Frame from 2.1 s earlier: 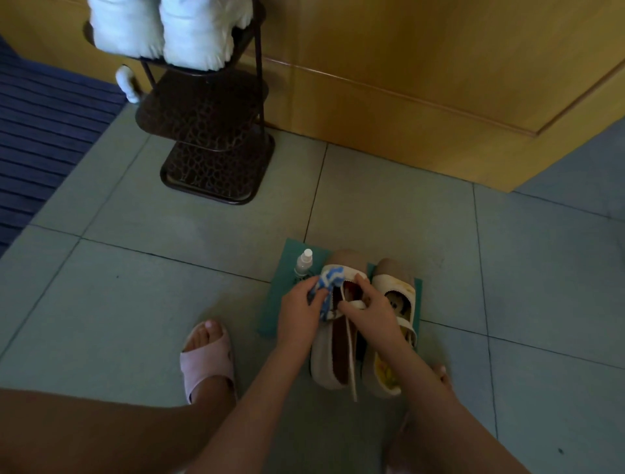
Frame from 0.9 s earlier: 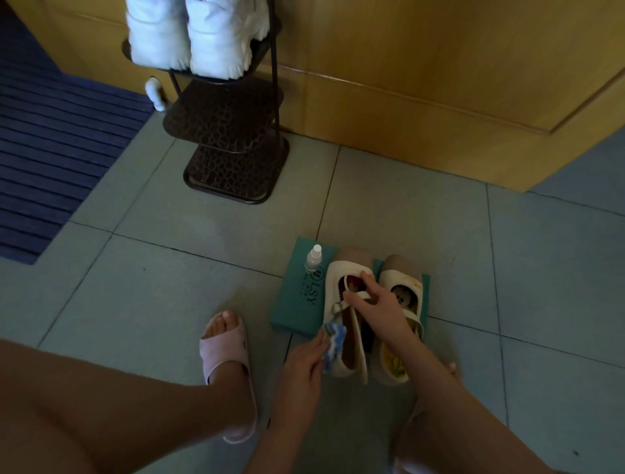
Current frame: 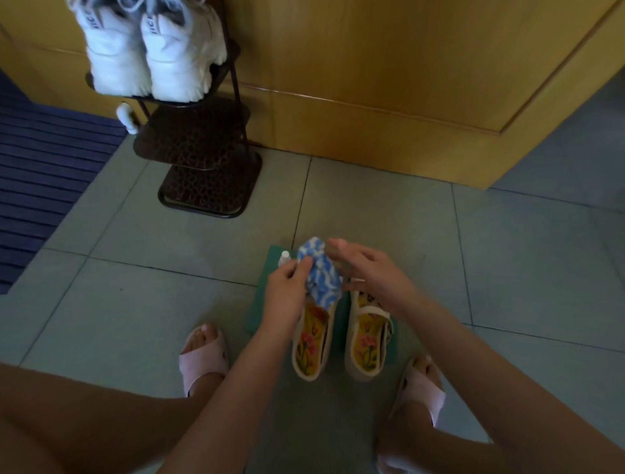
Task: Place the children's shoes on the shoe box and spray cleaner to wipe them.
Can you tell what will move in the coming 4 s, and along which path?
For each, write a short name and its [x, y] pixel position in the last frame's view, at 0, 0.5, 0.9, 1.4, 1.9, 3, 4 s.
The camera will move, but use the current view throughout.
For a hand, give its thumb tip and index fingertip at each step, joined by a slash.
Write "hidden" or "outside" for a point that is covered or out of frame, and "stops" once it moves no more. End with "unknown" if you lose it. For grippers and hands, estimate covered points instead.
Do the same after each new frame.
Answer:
blue and white striped cloth: [320, 274] [400, 238] [357, 268] [384, 280] [377, 263] [426, 306] [361, 289]
left hand: [311, 254]/[320, 261] [368, 277]/[357, 272] [352, 293]/[349, 296] [355, 290]/[355, 285] [358, 290]/[356, 283] [358, 291]/[355, 285] [357, 291]/[357, 301]
right hand: [335, 245]/[323, 242] [397, 236]/[397, 242] [360, 278]/[348, 263] [399, 296]/[383, 279] [363, 277]/[374, 263] [442, 302]/[427, 289] [367, 292]/[362, 295]

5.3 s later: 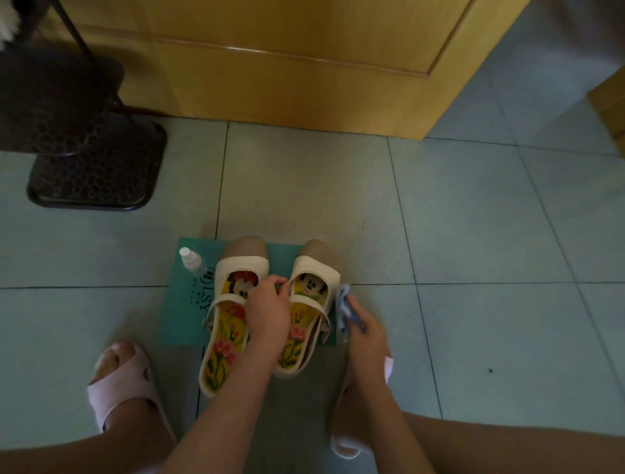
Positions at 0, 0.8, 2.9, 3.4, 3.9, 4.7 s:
blue and white striped cloth: [345, 311] [334, 296] [331, 310] [314, 378] [344, 318] [256, 290]
cream strap shoe with tan toe: [308, 304] [305, 307] [305, 293] [303, 296] [304, 298] [303, 291]
yellow cartoon flower insole: [300, 324] [297, 325] [297, 298] [297, 309] [304, 314] [299, 306]
left hand: [283, 279]/[282, 276] [284, 312]/[286, 297] [292, 303]/[279, 282] [289, 309]/[278, 287] [279, 293]/[273, 280] [242, 277]/[246, 270]
right hand: [345, 313]/[343, 299] [335, 312]/[332, 286] [341, 333]/[327, 306] [306, 392]/[315, 353] [341, 321]/[345, 290] [287, 336]/[310, 291]

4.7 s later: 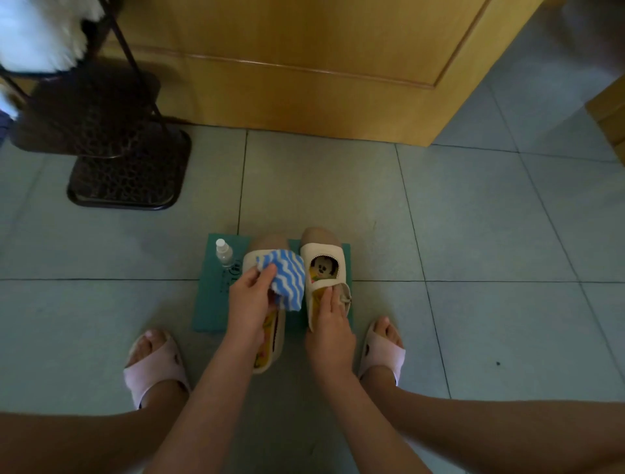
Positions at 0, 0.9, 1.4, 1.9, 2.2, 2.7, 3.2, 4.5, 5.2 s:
blue and white striped cloth: [285, 277] [320, 259] [329, 250] [330, 307] [331, 323] [322, 318] [320, 245] [316, 333] [326, 272]
cream strap shoe with tan toe: [324, 281] [339, 287] [343, 286] [340, 285] [338, 285] [337, 286] [336, 287] [326, 286] [325, 289]
yellow cartoon flower insole: [321, 294] [353, 298] [357, 298] [356, 299] [355, 300] [351, 298] [346, 296] [329, 304] [330, 304]
left hand: [273, 264]/[276, 259] [325, 259]/[323, 244] [333, 260]/[335, 238] [332, 327]/[342, 299] [336, 356]/[347, 325] [315, 312]/[322, 303] [324, 258]/[326, 242] [307, 320]/[315, 314] [318, 283]/[310, 272]
right hand: [310, 321]/[331, 281] [338, 321]/[351, 295] [339, 320]/[355, 296] [341, 322]/[353, 301] [352, 328]/[355, 310] [353, 326]/[355, 305] [348, 328]/[347, 302] [333, 329]/[332, 304] [333, 275]/[320, 265]

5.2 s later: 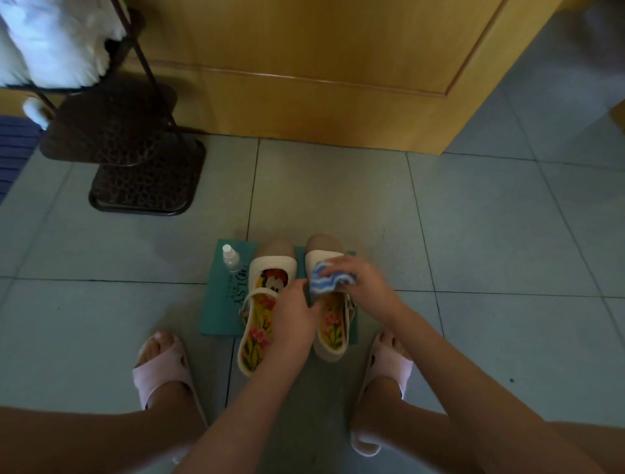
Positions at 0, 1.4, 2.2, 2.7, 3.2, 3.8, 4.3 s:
blue and white striped cloth: [330, 280] [260, 280] [282, 301] [279, 330] [214, 281] [229, 298] [225, 300]
yellow cartoon flower insole: [261, 321] [260, 329] [253, 328] [248, 329] [216, 342] [216, 342] [228, 338]
left hand: [321, 291]/[314, 279] [259, 301]/[244, 297] [254, 308]/[247, 301] [253, 310]/[247, 301] [211, 266]/[222, 271] [225, 296]/[216, 281] [250, 361]/[240, 351]
right hand: [337, 283]/[324, 272] [269, 282]/[255, 271] [293, 343]/[277, 309] [283, 342]/[270, 317] [210, 307]/[199, 269] [284, 308]/[273, 296] [249, 368]/[258, 342]

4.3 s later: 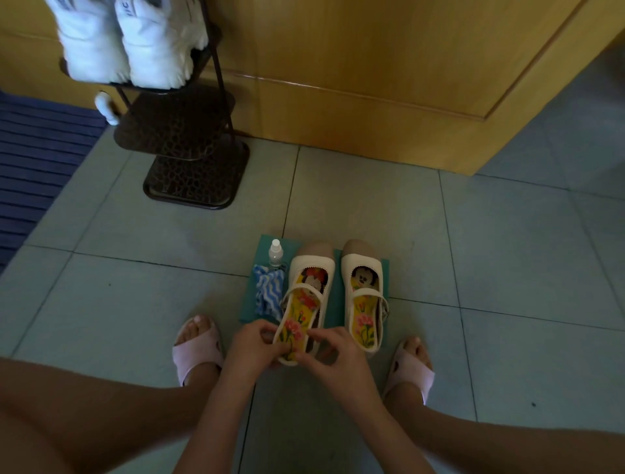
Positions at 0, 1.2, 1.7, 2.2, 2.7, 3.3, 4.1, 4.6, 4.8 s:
yellow cartoon flower insole: [302, 316] [312, 309] [308, 306] [307, 306] [307, 307] [307, 308] [307, 316] [307, 311] [306, 311]
left hand: [290, 349]/[283, 338] [296, 337]/[286, 325] [291, 337]/[290, 328] [287, 338]/[287, 328] [302, 343]/[288, 331] [300, 340]/[287, 330] [296, 352]/[286, 341] [289, 347]/[290, 340] [290, 345]/[291, 337]
right hand: [294, 353]/[302, 331] [317, 353]/[310, 341] [310, 343]/[313, 340] [313, 341]/[316, 343] [310, 341]/[309, 339] [309, 337]/[319, 336] [297, 353]/[319, 343] [303, 340]/[330, 325] [307, 332]/[325, 326]

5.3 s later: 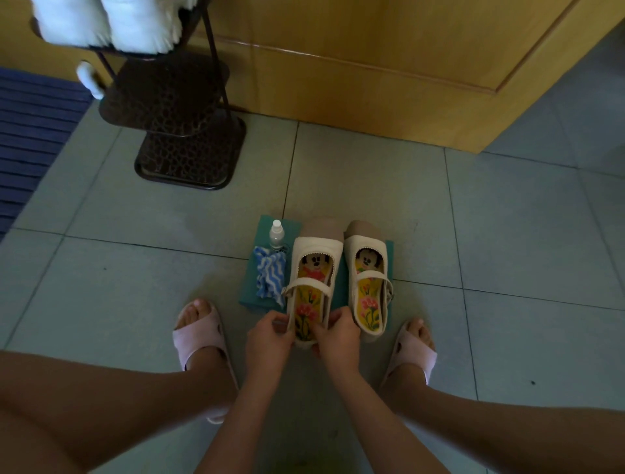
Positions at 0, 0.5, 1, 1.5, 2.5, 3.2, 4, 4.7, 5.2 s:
left hand: [294, 328]/[292, 324] [296, 324]/[296, 318] [302, 303]/[297, 293] [355, 300]/[354, 291] [365, 306]/[355, 300] [357, 312]/[352, 299] [362, 318]/[358, 304] [362, 319]/[358, 302] [323, 292]/[324, 280]
right hand: [309, 321]/[325, 322] [311, 315]/[325, 317] [340, 306]/[342, 303] [374, 314]/[370, 308] [369, 326]/[391, 313] [363, 329]/[373, 327] [362, 325]/[381, 321] [367, 330]/[380, 324] [359, 310]/[382, 310]

